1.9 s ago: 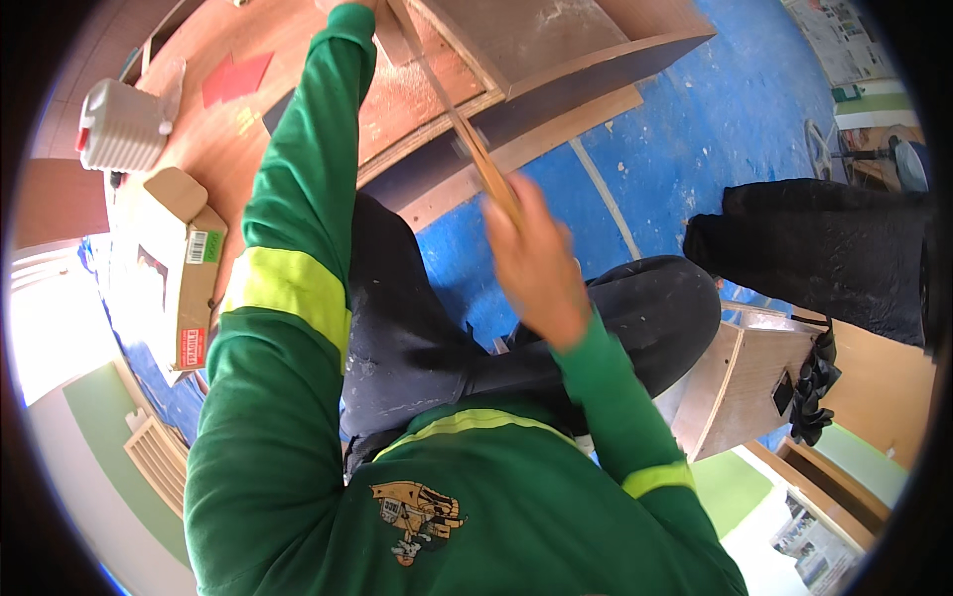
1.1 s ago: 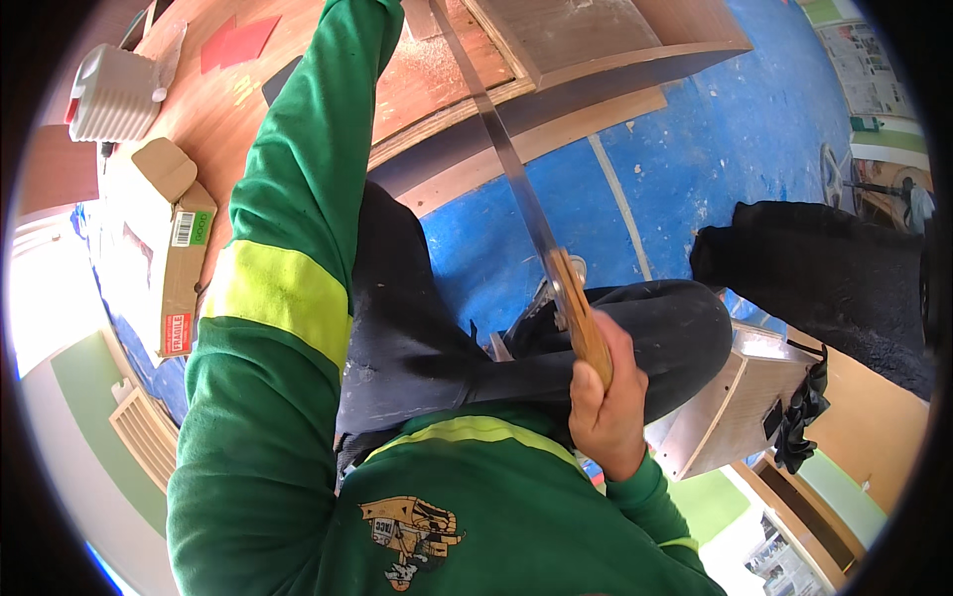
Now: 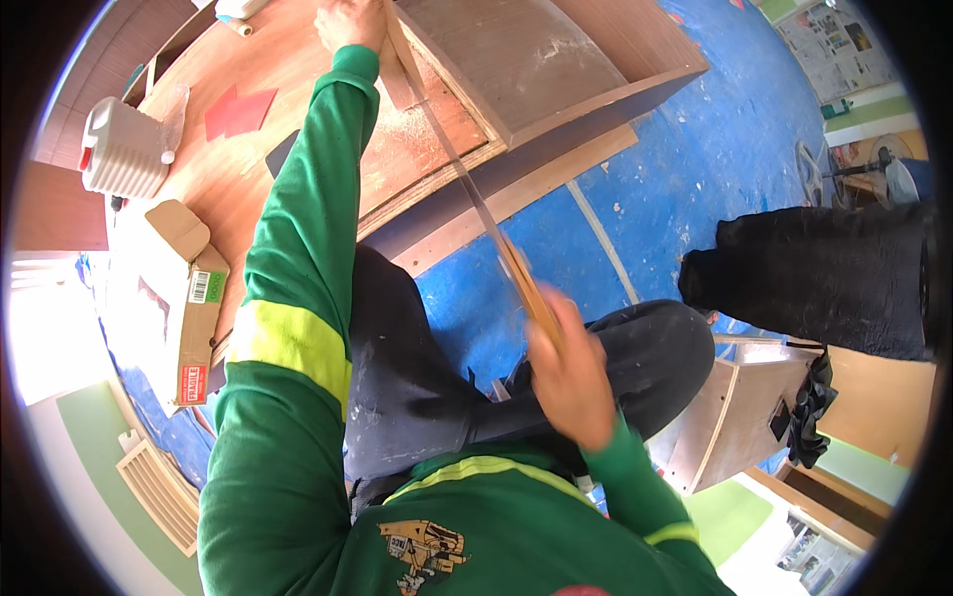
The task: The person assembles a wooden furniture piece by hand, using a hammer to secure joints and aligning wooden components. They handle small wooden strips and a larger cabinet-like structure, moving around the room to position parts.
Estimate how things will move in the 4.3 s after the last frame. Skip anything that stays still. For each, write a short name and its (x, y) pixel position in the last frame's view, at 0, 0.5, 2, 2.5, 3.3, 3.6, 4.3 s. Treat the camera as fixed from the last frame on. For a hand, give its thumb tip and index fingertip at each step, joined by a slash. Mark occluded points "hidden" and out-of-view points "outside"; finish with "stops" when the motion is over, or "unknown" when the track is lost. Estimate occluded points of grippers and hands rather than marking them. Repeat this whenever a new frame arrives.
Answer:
hand saw with wooden handle: (484, 216) (439, 125) (509, 238) (439, 96) (692, 228) (671, 251) (628, 313)
light wooden strip: (392, 57) (392, 50) (411, 76) (395, 22) (744, 158) (712, 191) (636, 244)
left hand: outside outside outside outside (746, 188)/(734, 154) (705, 214)/(699, 177) (631, 261)/(624, 226)
right hand: (527, 325)/(539, 283) (479, 202)/(489, 179) (539, 329)/(550, 285) (465, 160)/(475, 141) (670, 312)/(677, 290) (645, 320)/(663, 297) (616, 346)/(632, 318)

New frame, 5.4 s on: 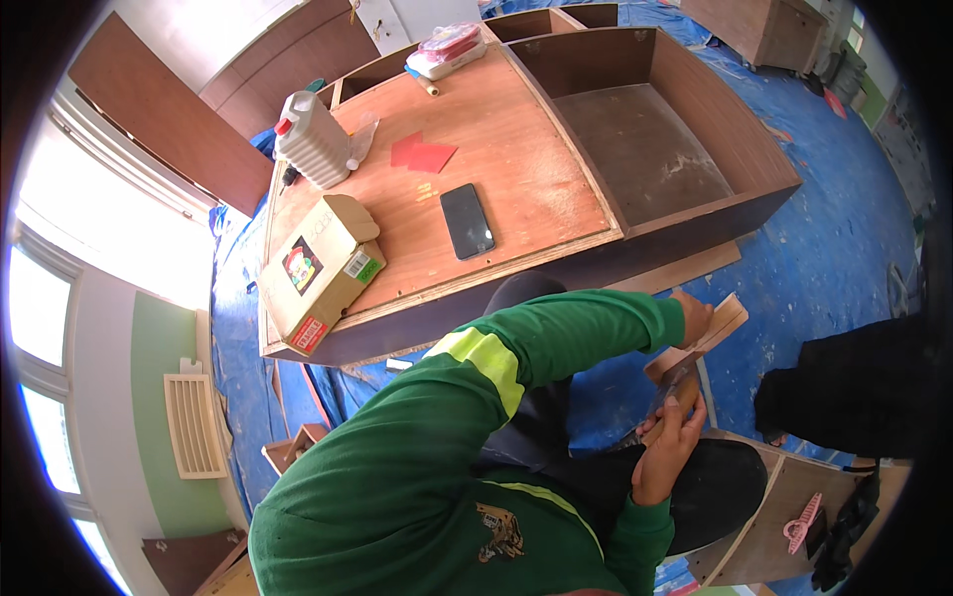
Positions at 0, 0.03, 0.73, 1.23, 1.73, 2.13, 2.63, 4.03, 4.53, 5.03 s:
hand saw with wooden handle: (679, 381) (679, 381) (680, 378) (677, 377) (678, 375) (699, 362) (621, 212) (565, 212) (561, 204) (553, 173)
light wooden strip: (700, 340) (700, 339) (697, 336) (697, 333) (691, 335) (708, 320) (621, 114) (522, 97) (506, 90) (507, 100)
left hand: (687, 336)/(693, 317) (686, 336)/(692, 317) (683, 335)/(691, 314) (682, 333)/(686, 315) (686, 331)/(695, 299) (735, 289)/(734, 250) (650, 114)/(646, 104) (553, 73)/(543, 78) (533, 75)/(507, 78) (529, 67)/(502, 76)
right hand: (672, 399)/(688, 383) (671, 399)/(688, 383) (665, 395)/(684, 380) (662, 395)/(682, 379) (658, 393)/(679, 378) (693, 385)/(711, 363) (609, 292)/(640, 240) (584, 288)/(599, 263) (581, 280)/(597, 251) (559, 221)/(575, 201)

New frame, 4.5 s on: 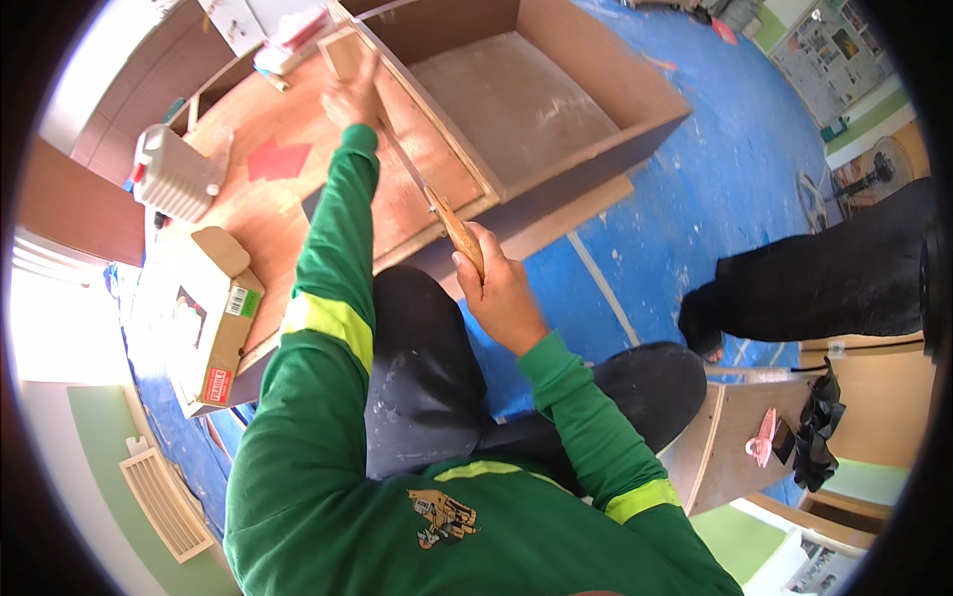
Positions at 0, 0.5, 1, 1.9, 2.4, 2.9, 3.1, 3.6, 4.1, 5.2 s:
hand saw with wooden handle: (424, 191) (411, 157) (407, 175) (453, 223) (417, 181) (409, 160) (464, 238) (435, 195) (419, 170) (419, 167)
light wooden strip: (354, 74) (357, 85) (341, 89) (347, 92) (338, 96) (343, 93) (349, 90) (349, 89) (344, 90) (339, 91)
left hand: (381, 53)/(356, 61) (377, 45)/(350, 60) (370, 51)/(347, 59) (368, 49)/(343, 62) (361, 52)/(334, 69) (363, 48)/(338, 61) (363, 52)/(338, 65) (367, 47)/(343, 61) (362, 46)/(339, 68) (353, 48)/(330, 68)
right hand: (462, 268)/(473, 232) (426, 209)/(440, 182) (439, 247)/(451, 215) (488, 331)/(503, 284) (438, 254)/(456, 224) (422, 217)/(439, 194) (498, 339)/(510, 291) (459, 279)/(474, 242) (437, 234)/(452, 205) (433, 228)/(449, 203)

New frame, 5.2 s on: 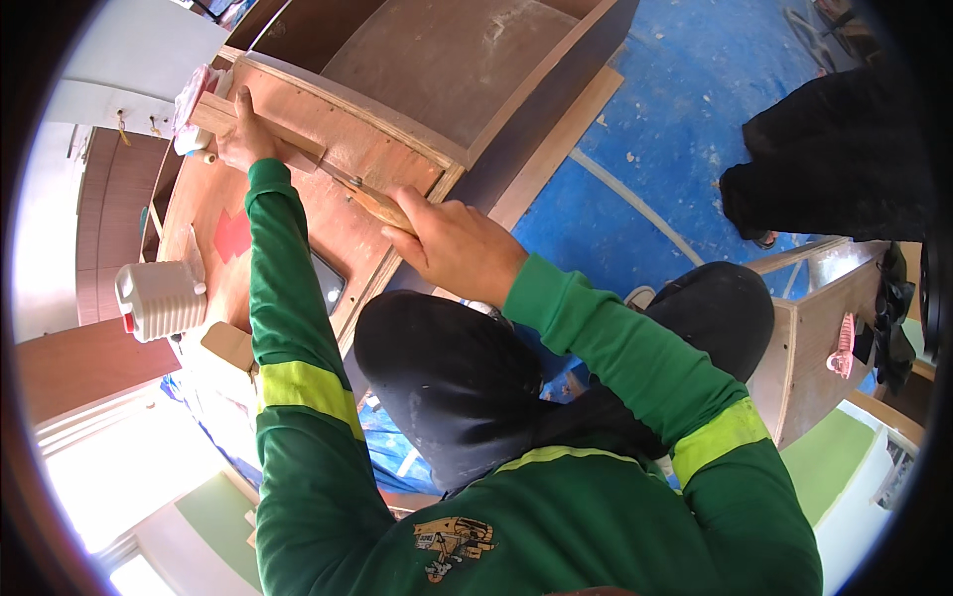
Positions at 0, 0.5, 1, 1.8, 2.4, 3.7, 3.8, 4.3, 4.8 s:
hand saw with wooden handle: (351, 183) (363, 190) (383, 209) (390, 192) (700, 346) (753, 473) (752, 474) (816, 415) (800, 425)
light wooden strip: (258, 133) (258, 131) (260, 124) (254, 118) outside (859, 270) (862, 263) (864, 252) (839, 226)
left hand: (242, 89)/(238, 116) (245, 86)/(245, 112) (248, 85)/(249, 115) (235, 93)/(228, 66) outside (903, 287)/(877, 236) (901, 286)/(875, 231) (902, 273)/(873, 215) (878, 226)/(850, 171)
right hand: (399, 241)/(406, 202) (430, 261)/(432, 216) (449, 285)/(453, 236) (432, 271)/(436, 221) (642, 496)/(705, 455) (690, 547)/(721, 527) (685, 550)/(718, 529) (784, 455)/(798, 434) (755, 480)/(777, 453)

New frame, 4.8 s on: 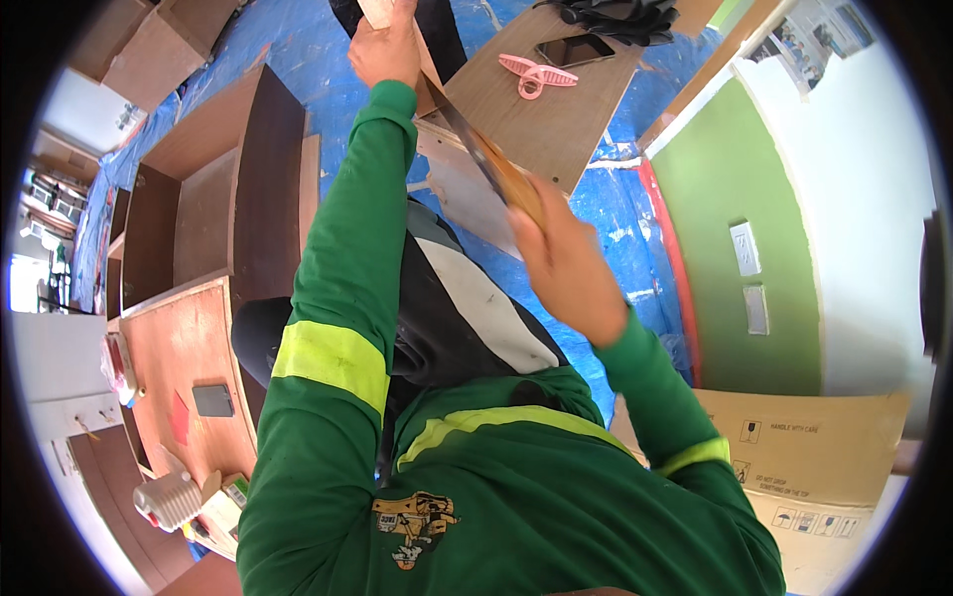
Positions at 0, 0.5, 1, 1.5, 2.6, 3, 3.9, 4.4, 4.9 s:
hand saw with wooden handle: (476, 149) (467, 122) (537, 216) (454, 112) (498, 169) (482, 152) (282, 262) (291, 193) (187, 191)
light wooden strip: (410, 45) (413, 42) (429, 66) (425, 52) (429, 73) (428, 75) (152, 197) (183, 197) (172, 312)
left hand: (413, 5)/(378, 17) outside/(395, 8) outside/(394, 12) outside/(393, 6) (413, 4)/outside outside/(385, 15) (115, 170)/(129, 178) (149, 167)/(174, 183) (122, 307)/(141, 299)
right hand: (517, 226)/(524, 188) (501, 167)/(510, 140) (619, 344)/(622, 287) (484, 158)/(492, 130) (566, 262)/(571, 215) (559, 226)/(563, 190) (373, 330)/(346, 262) (368, 250)/(361, 209) (235, 248)/(213, 198)

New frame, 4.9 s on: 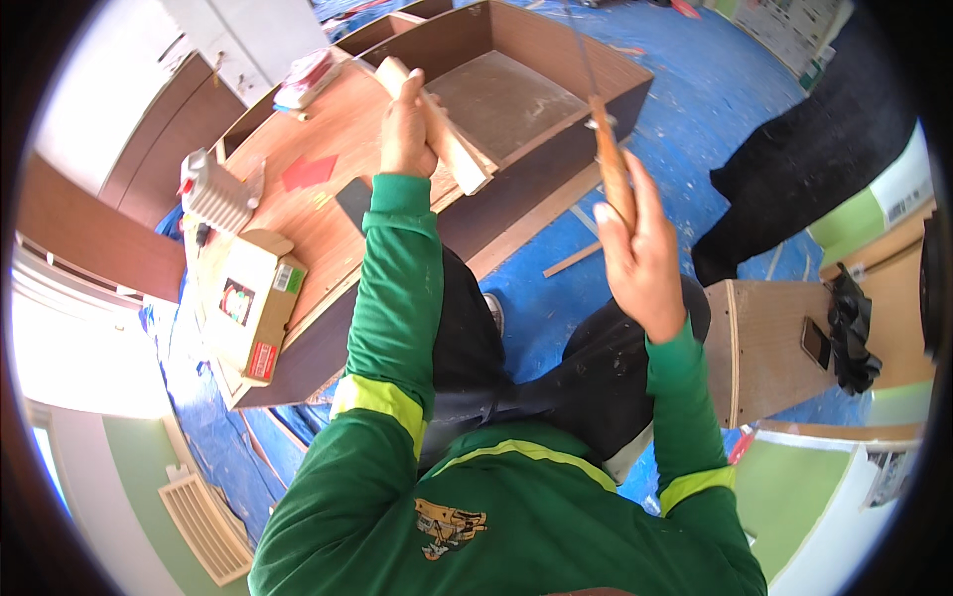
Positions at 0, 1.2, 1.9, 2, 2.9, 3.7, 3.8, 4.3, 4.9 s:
hand saw with wooden handle: (599, 112) (371, 153) (373, 161) stops
light wooden strip: (438, 130) (336, 184) (461, 164) (462, 161) (521, 118) (562, 135) (554, 139) (507, 169) (495, 137)
left hand: (414, 69)/(425, 86) (293, 157)/(320, 137) (429, 132)/(462, 137) (428, 129)/(460, 132) (407, 114)/(453, 107) (544, 191)/(546, 177) (536, 183)/(540, 174) (495, 144)/(507, 153) (488, 153)/(495, 136)
right hand: (602, 207)/(625, 156) (394, 218)/(382, 185) (485, 194)/(478, 190) (491, 187)/(481, 185) (607, 117)/(599, 107) (568, 131)/(558, 123) (560, 133)/(552, 123) (519, 159)/(509, 153) (533, 137)/(507, 149)

